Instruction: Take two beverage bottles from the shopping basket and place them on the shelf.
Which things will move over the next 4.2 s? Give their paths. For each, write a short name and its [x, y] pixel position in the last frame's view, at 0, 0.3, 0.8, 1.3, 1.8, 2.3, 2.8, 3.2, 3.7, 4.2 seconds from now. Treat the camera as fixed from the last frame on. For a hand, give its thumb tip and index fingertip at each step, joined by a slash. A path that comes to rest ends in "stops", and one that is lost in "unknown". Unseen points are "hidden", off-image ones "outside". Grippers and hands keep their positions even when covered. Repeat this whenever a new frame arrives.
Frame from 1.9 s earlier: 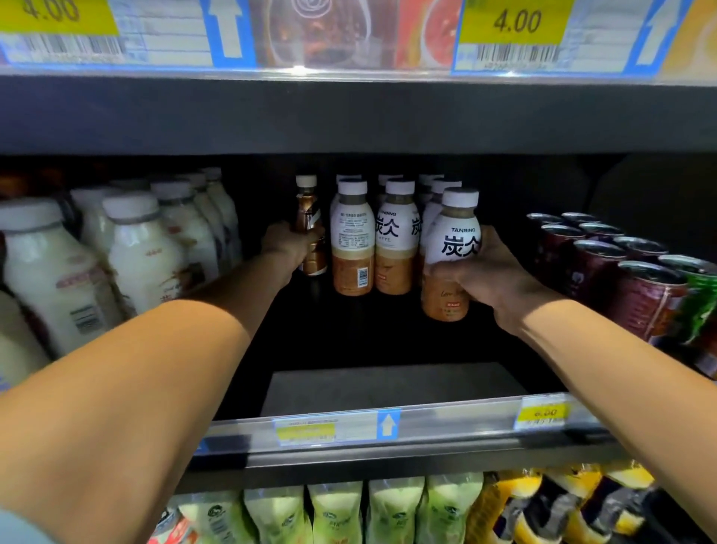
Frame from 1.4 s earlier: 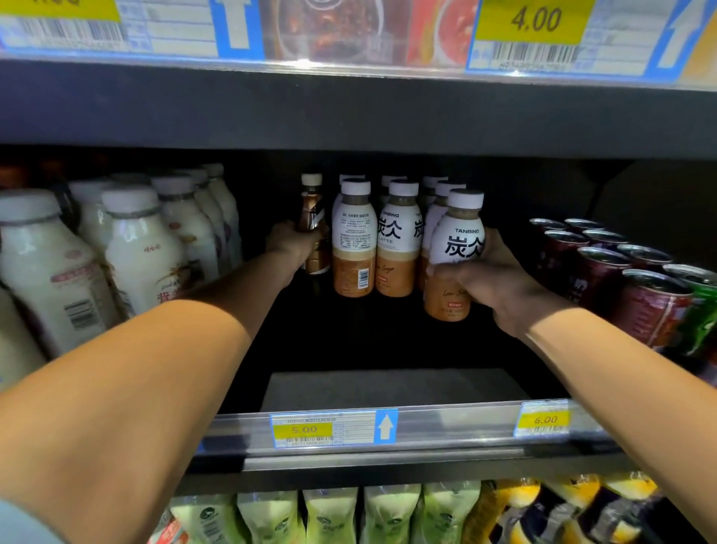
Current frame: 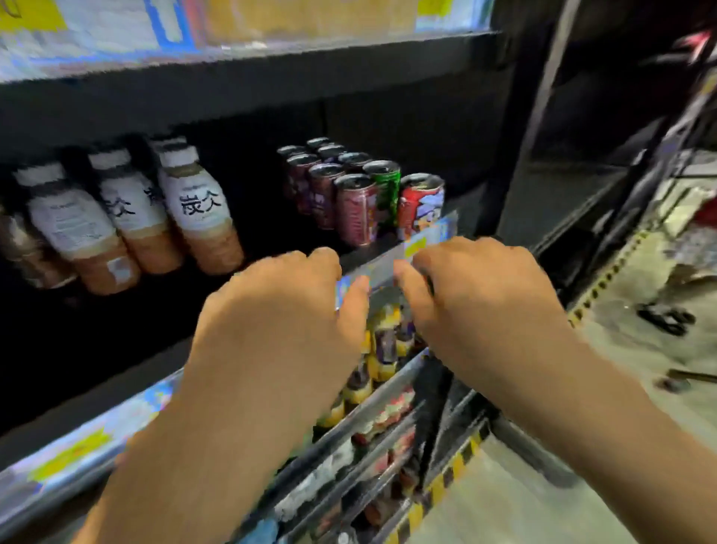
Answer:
purple and orange Nescafe bottle: hidden hidden hidden hidden hidden [537, 414] [554, 406] [634, 315] [710, 196] [689, 144]
white and orange Tanbing latte bottle: hidden hidden hidden hidden [585, 392] [563, 432] [577, 419] [664, 324] outside [708, 141]
left hand: [359, 289]/[329, 307] [638, 271]/[589, 281] outside/[715, 271] [645, 298]/[633, 301] [566, 385]/[561, 380] [526, 410]/[531, 407] [556, 411]/[551, 400] [647, 320]/[639, 310] outside/[705, 197] outside/[662, 149]
right hand: [402, 269]/[433, 300] [670, 255]/[659, 279] outside [691, 303]/[694, 317] [590, 392]/[592, 403] [554, 420]/[571, 442] [572, 410]/[584, 418] [653, 318]/[665, 315] outside outside/[705, 127]

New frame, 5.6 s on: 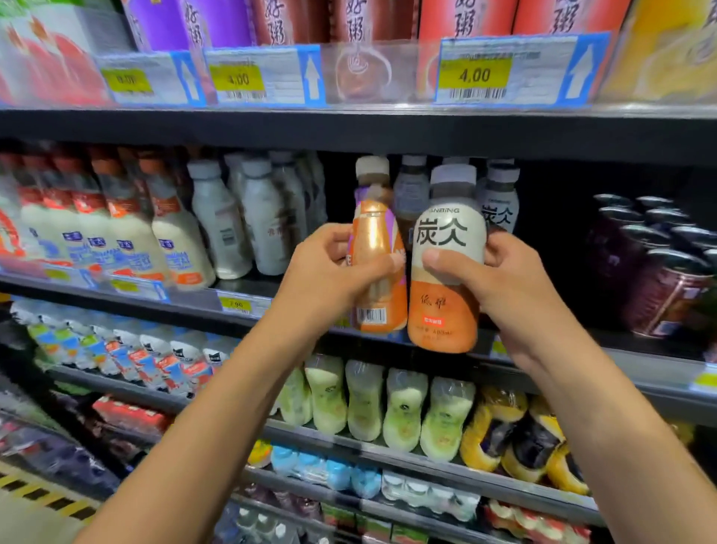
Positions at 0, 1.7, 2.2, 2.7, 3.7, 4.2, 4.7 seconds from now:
purple and orange Nescafe bottle: [376, 247] [351, 187] stops
white and orange Tanbing latte bottle: [447, 259] [440, 220] [441, 218] [440, 219] hidden hidden hidden
left hand: [397, 261]/[373, 241] [363, 198]/[352, 195] [362, 201]/[351, 195] [379, 204]/[355, 206] outside outside outside
right hand: [426, 257]/[441, 240] [423, 225]/[468, 176] [428, 222]/[470, 175] [429, 215]/[479, 172] outside unknown

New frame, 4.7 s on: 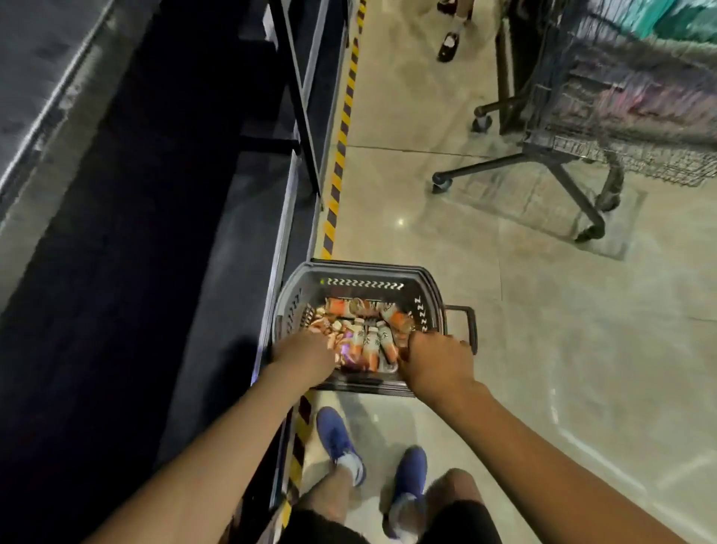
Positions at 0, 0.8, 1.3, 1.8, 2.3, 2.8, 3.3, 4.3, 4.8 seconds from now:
brown Nescafe coffee bottle: hidden [319, 319] [322, 326] [336, 295] [36, 326] hidden hidden hidden hidden
white and orange Tanbing latte bottle: [395, 319] [395, 319] [392, 322] [388, 306] [347, 225] hidden hidden hidden hidden
left hand: [328, 348]/[320, 350] [329, 332]/[311, 325] [330, 331]/[316, 324] [349, 289]/[339, 285] [154, 250]/[130, 244] unknown
right hand: [403, 357]/[409, 346] [389, 333]/[392, 306] [382, 326]/[394, 316] [369, 288]/[384, 286] [235, 211]/[289, 152] unknown

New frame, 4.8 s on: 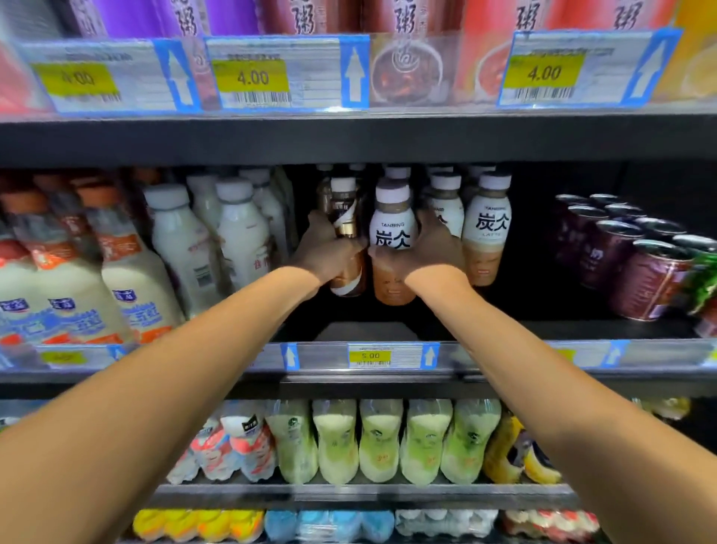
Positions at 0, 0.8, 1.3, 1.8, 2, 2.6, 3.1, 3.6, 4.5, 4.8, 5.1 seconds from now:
brown Nescafe coffee bottle: [345, 237] [352, 215] [358, 212] stops
left hand: [367, 241]/[336, 225] [367, 225]/[349, 215] [368, 221]/[353, 216] [369, 222]/[350, 215] [368, 227]/[344, 219] [543, 311]/[488, 338] outside outside outside outside outside
right hand: [365, 244]/[404, 222] [381, 235]/[411, 209] [382, 233]/[409, 212] [383, 234]/[413, 207] [392, 224]/[417, 209] [588, 346]/[612, 390] outside outside outside outside outside

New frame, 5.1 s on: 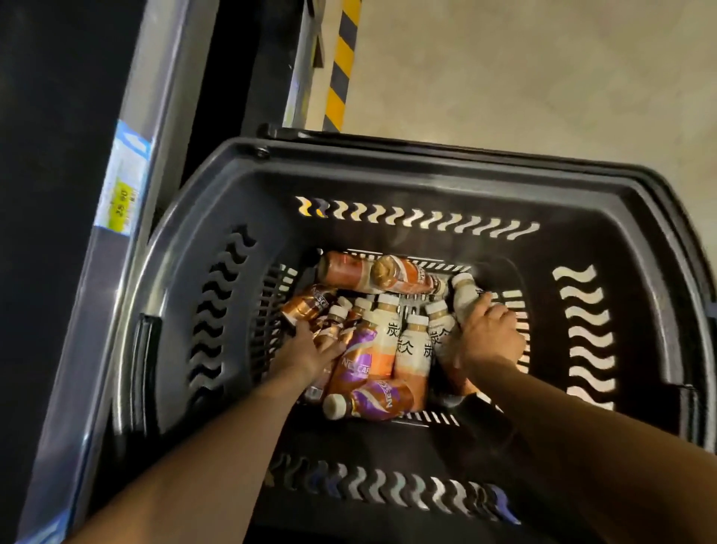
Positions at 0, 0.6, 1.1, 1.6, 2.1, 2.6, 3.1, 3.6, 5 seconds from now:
white and orange Tanbing latte bottle: [469, 308] [457, 335] hidden hidden hidden hidden hidden hidden hidden
left hand: [343, 343]/[313, 327] [351, 344]/[330, 336] unknown
right hand: [443, 338]/[492, 291] [438, 345]/[454, 317] unknown

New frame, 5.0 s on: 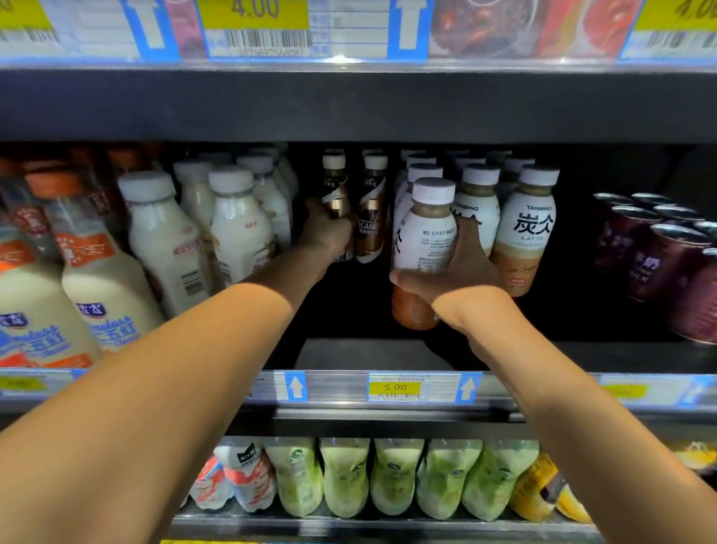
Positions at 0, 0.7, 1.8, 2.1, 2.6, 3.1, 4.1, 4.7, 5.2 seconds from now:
left hand: [356, 217]/[327, 203] [359, 225]/[342, 229] outside outside outside outside outside outside outside

